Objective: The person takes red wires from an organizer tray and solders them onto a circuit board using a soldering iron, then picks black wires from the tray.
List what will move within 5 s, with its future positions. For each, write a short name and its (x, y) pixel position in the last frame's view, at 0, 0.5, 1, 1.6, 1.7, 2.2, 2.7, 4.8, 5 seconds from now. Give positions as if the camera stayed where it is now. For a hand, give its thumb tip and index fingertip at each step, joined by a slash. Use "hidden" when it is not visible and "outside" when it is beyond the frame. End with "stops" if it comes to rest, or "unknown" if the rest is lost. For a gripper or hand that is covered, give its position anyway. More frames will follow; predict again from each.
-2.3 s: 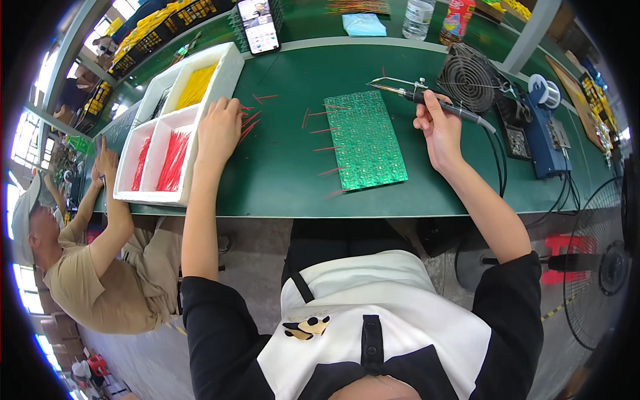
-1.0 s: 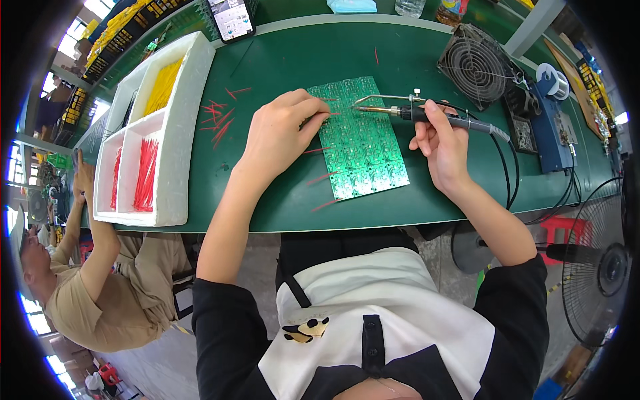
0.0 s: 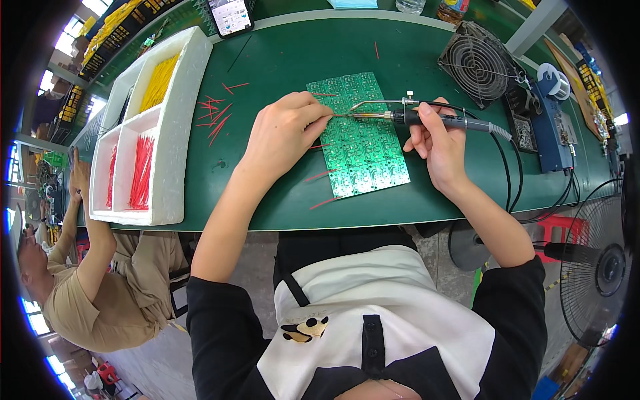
soldering iron: (420, 118) (419, 120) (419, 117) (430, 108) (433, 109) (439, 110) (441, 127) (427, 140) (431, 137)
short red wire: hidden hidden hidden hidden hidden (206, 108) (332, 136) (338, 140) (338, 140)
left hand: (324, 119)/(326, 114) (326, 119)/(328, 114) (326, 118)/(329, 113) (214, 121)/(208, 117) (215, 125)/(209, 121) (204, 106)/(199, 107) (313, 136)/(316, 130) (324, 140)/(327, 134) (324, 140)/(327, 134)
right hand: (423, 105)/(424, 118) (423, 106)/(423, 119) (430, 105)/(428, 117) (440, 96)/(433, 116) (440, 96)/(434, 116) (446, 98)/(439, 118) (444, 113)/(440, 128) (431, 127)/(432, 141) (439, 123)/(437, 136)

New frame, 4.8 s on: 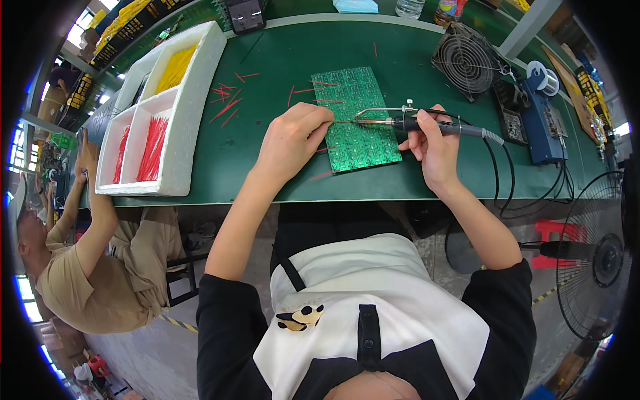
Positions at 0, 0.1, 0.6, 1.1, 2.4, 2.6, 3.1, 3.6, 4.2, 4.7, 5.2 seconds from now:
soldering iron: (418, 124) (422, 121) (447, 130) (435, 139) (425, 150) (423, 149) (423, 150) (451, 143) (451, 137) (438, 132) (447, 137)
green circuit board: (356, 118) (356, 118) (356, 118) (356, 118) (356, 118) (356, 118) (356, 118) (356, 117) (355, 99) stops
short red wire: hidden hidden hidden (240, 96) (346, 141) (345, 141) (346, 141) (338, 120) stops
left hand: (325, 123)/(328, 118) (325, 123)/(328, 118) (254, 104)/(251, 99) (242, 104)/(239, 101) (336, 143)/(338, 140) (335, 143)/(339, 141) (338, 143)/(339, 141) (349, 162)/(343, 133) (227, 99)/(224, 93) (213, 114)/(209, 113) (211, 104)/(211, 102)
right hand: (421, 111)/(422, 125) (428, 108)/(427, 121) (453, 120)/(446, 127) (444, 131)/(438, 137) (432, 134)/(429, 150) (431, 135)/(428, 150) (430, 136)/(429, 151) (462, 133)/(453, 139) (461, 129)/(450, 131) (446, 130)/(441, 127) (454, 132)/(447, 132)

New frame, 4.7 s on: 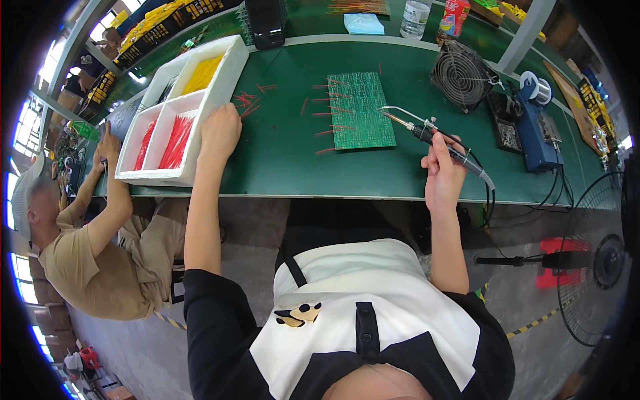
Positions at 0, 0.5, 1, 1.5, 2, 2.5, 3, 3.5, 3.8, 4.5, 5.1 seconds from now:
soldering iron: (432, 138) (440, 142) (427, 156) (426, 157) (425, 158) (423, 159) (435, 157) (435, 154) (450, 128) (416, 91) (421, 99)
green circuit board: (360, 110) (360, 110) (360, 110) (360, 110) (360, 110) (360, 110) (360, 110) (356, 118) (358, 127) stops
short red wire: hidden (238, 106) (350, 143) (356, 146) (355, 147) (356, 146) (354, 145) (347, 161) (342, 171) stops
short red wire: hidden hidden hidden hidden hidden hidden hidden hidden hidden (264, 104) (346, 94)
left hand: (234, 118)/(230, 117) (234, 107)/(234, 106) (339, 145)/(344, 141) (344, 150)/(349, 145) (345, 151)/(350, 146) (345, 150)/(350, 145) (347, 151)/(350, 144) (351, 161)/(350, 149) (317, 146)/(312, 132) (258, 105)/(253, 102) (340, 96)/(340, 94)
right hand: (439, 135)/(435, 134) (446, 138)/(440, 138) (433, 144)/(431, 156) (430, 144)/(429, 157) (429, 144)/(428, 158) (426, 145)/(426, 158) (443, 146)/(438, 158) (443, 145)/(437, 153) (457, 120)/(442, 121) (418, 81)/(414, 91) (419, 87)/(423, 99)

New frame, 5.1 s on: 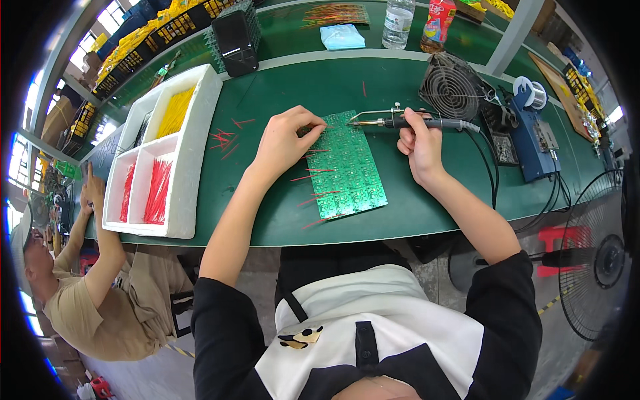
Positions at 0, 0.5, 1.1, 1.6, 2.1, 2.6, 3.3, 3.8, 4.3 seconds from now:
soldering iron: (410, 122) (402, 123) (401, 124) (400, 127) (404, 123) (404, 123) (430, 132) (415, 143) (411, 144)
short red wire: hidden hidden hidden hidden hidden hidden (267, 131) (334, 144) (338, 147)
left hand: (321, 128)/(321, 125) (324, 129)/(322, 129) (324, 130)/(322, 128) (324, 129)/(323, 128) (325, 129)/(325, 127) (304, 117)/(305, 111) (262, 137)/(257, 134) (327, 147)/(326, 144) (330, 149)/(329, 146)
right hand: (407, 109)/(411, 122) (400, 110)/(407, 122) (399, 110)/(405, 123) (397, 114)/(405, 125) (403, 111)/(409, 123) (402, 110)/(409, 121) (428, 120)/(430, 131) (414, 132)/(416, 144) (410, 133)/(413, 143)

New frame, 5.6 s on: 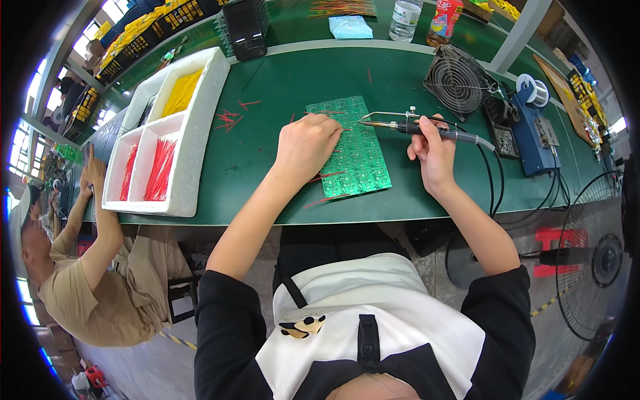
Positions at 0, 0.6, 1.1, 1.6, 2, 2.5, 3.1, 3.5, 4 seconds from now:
soldering iron: (421, 129) (417, 131) (422, 129) (431, 127) (434, 125) (428, 143) (422, 157) stops
short red wire: hidden hidden hidden hidden (238, 119) (331, 135) (348, 147) (347, 148) hidden
left hand: (338, 132)/(336, 130) (337, 132)/(335, 127) (337, 132)/(335, 128) (258, 106)/(255, 102) (228, 122)/(223, 121) (321, 135)/(321, 132) (338, 149)/(340, 146) (334, 151)/(338, 145) unknown
right hand: (423, 118)/(426, 131) (417, 119)/(421, 130) (423, 117)/(425, 130) (432, 117)/(431, 127) (438, 115)/(437, 125) (433, 134)/(425, 142) (428, 145)/(424, 154) stops

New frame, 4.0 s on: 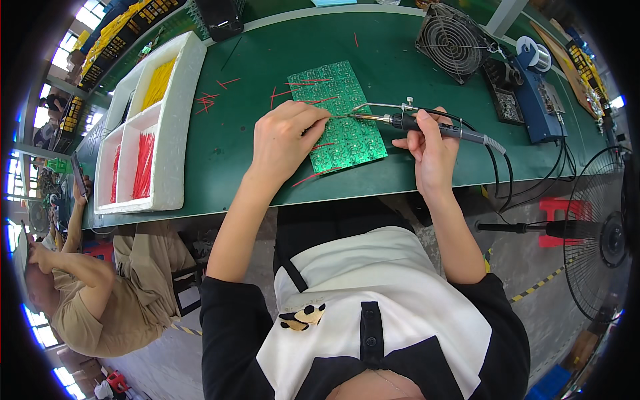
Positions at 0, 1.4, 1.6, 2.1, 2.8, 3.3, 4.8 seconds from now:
soldering iron: (416, 123) (428, 121) (433, 120) (432, 120) (431, 120) (430, 116) (434, 123)
short red wire: hidden hidden hidden hidden hidden (215, 95) (332, 139)
right hand: (422, 112)/(422, 123) (434, 111)/(432, 120) (439, 109)/(435, 118) (437, 110)/(431, 116) (435, 109)/(429, 113) (435, 108)/(428, 111) (439, 114)/(434, 120)

